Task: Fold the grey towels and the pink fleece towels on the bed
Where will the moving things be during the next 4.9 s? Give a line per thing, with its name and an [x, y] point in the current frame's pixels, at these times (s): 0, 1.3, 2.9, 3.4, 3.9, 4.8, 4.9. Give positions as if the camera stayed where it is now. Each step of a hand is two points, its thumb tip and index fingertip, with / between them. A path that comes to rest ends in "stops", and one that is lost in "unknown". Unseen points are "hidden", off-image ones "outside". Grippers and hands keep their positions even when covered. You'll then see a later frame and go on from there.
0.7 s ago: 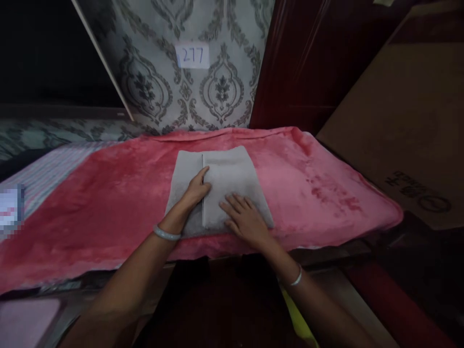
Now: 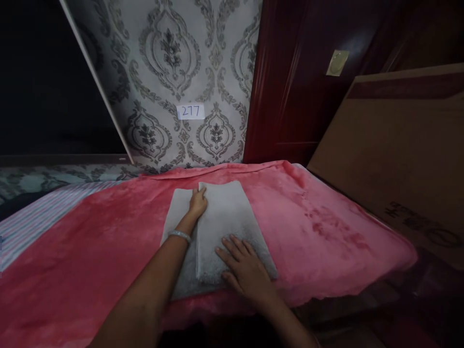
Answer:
left hand: [205, 199]/[208, 189] [222, 274]/[228, 245] unknown
right hand: [223, 273]/[215, 250] [221, 224]/[214, 212] [198, 212]/[195, 201] [197, 200]/[197, 191] [217, 203]/[217, 192] [221, 253]/[213, 234] [220, 276]/[211, 251]

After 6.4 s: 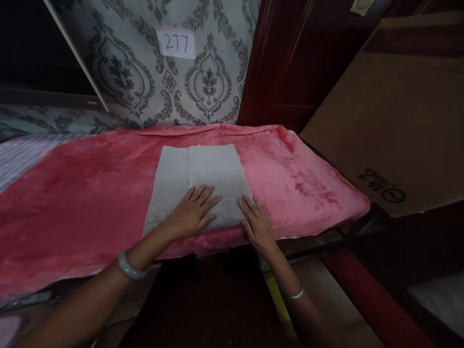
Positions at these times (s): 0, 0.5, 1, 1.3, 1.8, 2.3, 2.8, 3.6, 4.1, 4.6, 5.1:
left hand: [213, 215]/[220, 198] [211, 233]/[221, 218] [210, 234]/[219, 221] [211, 236]/[219, 222] [213, 240]/[220, 227] [212, 239]/[219, 227] [211, 236]/[219, 224] [211, 222]/[213, 200] [216, 201]/[223, 188] [216, 205]/[222, 190] [241, 189]/[245, 176]
right hand: [240, 219]/[237, 201] [236, 218]/[225, 203] [217, 201]/[210, 186] [205, 209]/[194, 200] [193, 177]/[188, 164] [187, 161]/[187, 150] [221, 173]/[220, 162] [202, 228]/[192, 213] [199, 230]/[190, 217] [211, 238]/[198, 229] [233, 221]/[225, 206]

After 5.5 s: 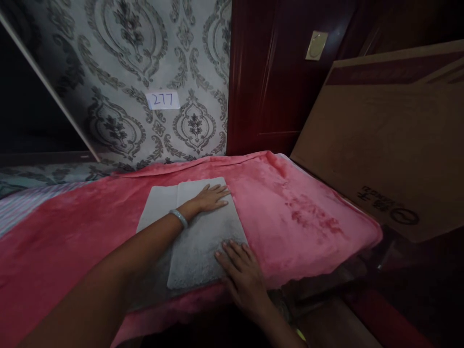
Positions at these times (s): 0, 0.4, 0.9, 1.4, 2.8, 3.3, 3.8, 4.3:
grey folded towel: [190, 230] [190, 230] [190, 230] [190, 230] [190, 229] [187, 228] [139, 205] [185, 227]
left hand: [227, 203]/[230, 191] [225, 194]/[225, 185] [207, 241]/[216, 222] [199, 247]/[209, 232] [169, 290]/[184, 273] [164, 277]/[178, 264] [91, 143]/[91, 141] [163, 153]/[164, 147]
right hand: [227, 273]/[216, 254] [227, 273]/[218, 255] [192, 294]/[184, 270] [205, 291]/[192, 269] [231, 270]/[212, 255] [225, 253]/[209, 245] [211, 137]/[211, 127] [204, 142]/[198, 133]

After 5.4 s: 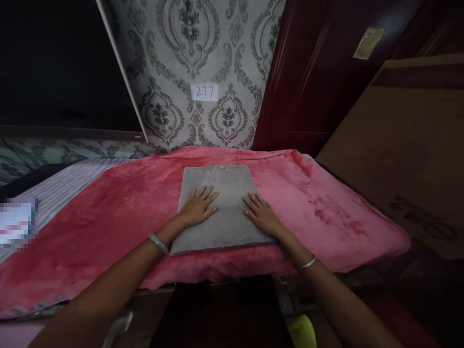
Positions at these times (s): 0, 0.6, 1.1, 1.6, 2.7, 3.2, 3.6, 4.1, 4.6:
left hand: [217, 208]/[219, 193] [221, 229]/[224, 211] [231, 191]/[234, 181] [226, 180]/[225, 172] [226, 182]/[225, 172] [224, 181]/[225, 174] [224, 182]/[225, 174] [224, 195]/[225, 185] [220, 231]/[224, 209]
right hand: [243, 211]/[241, 198] [235, 230]/[230, 213] [216, 232]/[210, 214] [217, 231]/[211, 213] [232, 186]/[228, 175] [228, 187]/[226, 179] [227, 241]/[217, 221] [229, 246]/[220, 228] [225, 230]/[220, 210]

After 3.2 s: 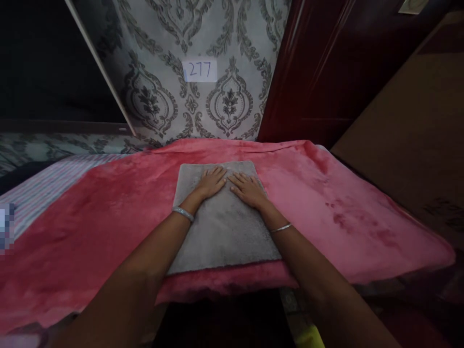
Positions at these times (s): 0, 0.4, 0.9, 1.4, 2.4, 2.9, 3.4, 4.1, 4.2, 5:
left hand: [225, 179]/[227, 171] [226, 181]/[227, 170] [225, 198]/[226, 184] [220, 242]/[225, 215] [217, 240]/[223, 216] [232, 210]/[233, 192] [232, 210]/[233, 193] [244, 175]/[245, 169] [244, 175]/[245, 168] [239, 174]/[241, 169]
right hand: [230, 187]/[228, 177] [229, 257]/[217, 231] [231, 264]/[220, 241] [226, 241]/[221, 217] [253, 233]/[254, 212] [254, 233]/[253, 213] [255, 233]/[253, 214] [240, 191]/[244, 179] [240, 191]/[244, 178] [253, 246]/[247, 220]

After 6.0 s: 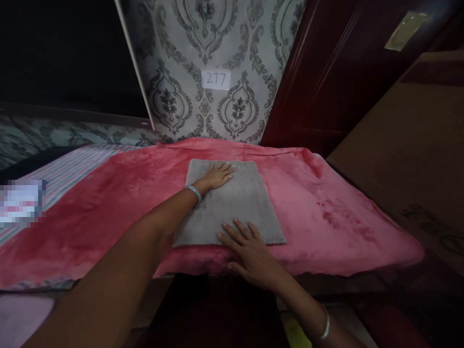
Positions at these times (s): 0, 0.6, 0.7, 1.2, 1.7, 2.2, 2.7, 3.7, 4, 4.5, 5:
left hand: [232, 177]/[234, 170] [210, 180]/[214, 172] [211, 180]/[214, 172] [215, 175]/[217, 171] [238, 180]/[240, 173] [243, 177]/[243, 170] [256, 177]/[257, 171] [212, 171]/[211, 162] [213, 175]/[212, 166] [209, 175]/[209, 168] [216, 228]/[223, 214]
right hand: [225, 267]/[216, 238] [194, 241]/[188, 218] [195, 252]/[186, 227] [209, 260]/[201, 229] [227, 219]/[224, 200] [240, 263]/[231, 231] [243, 223]/[240, 202] [222, 187]/[222, 172] unknown

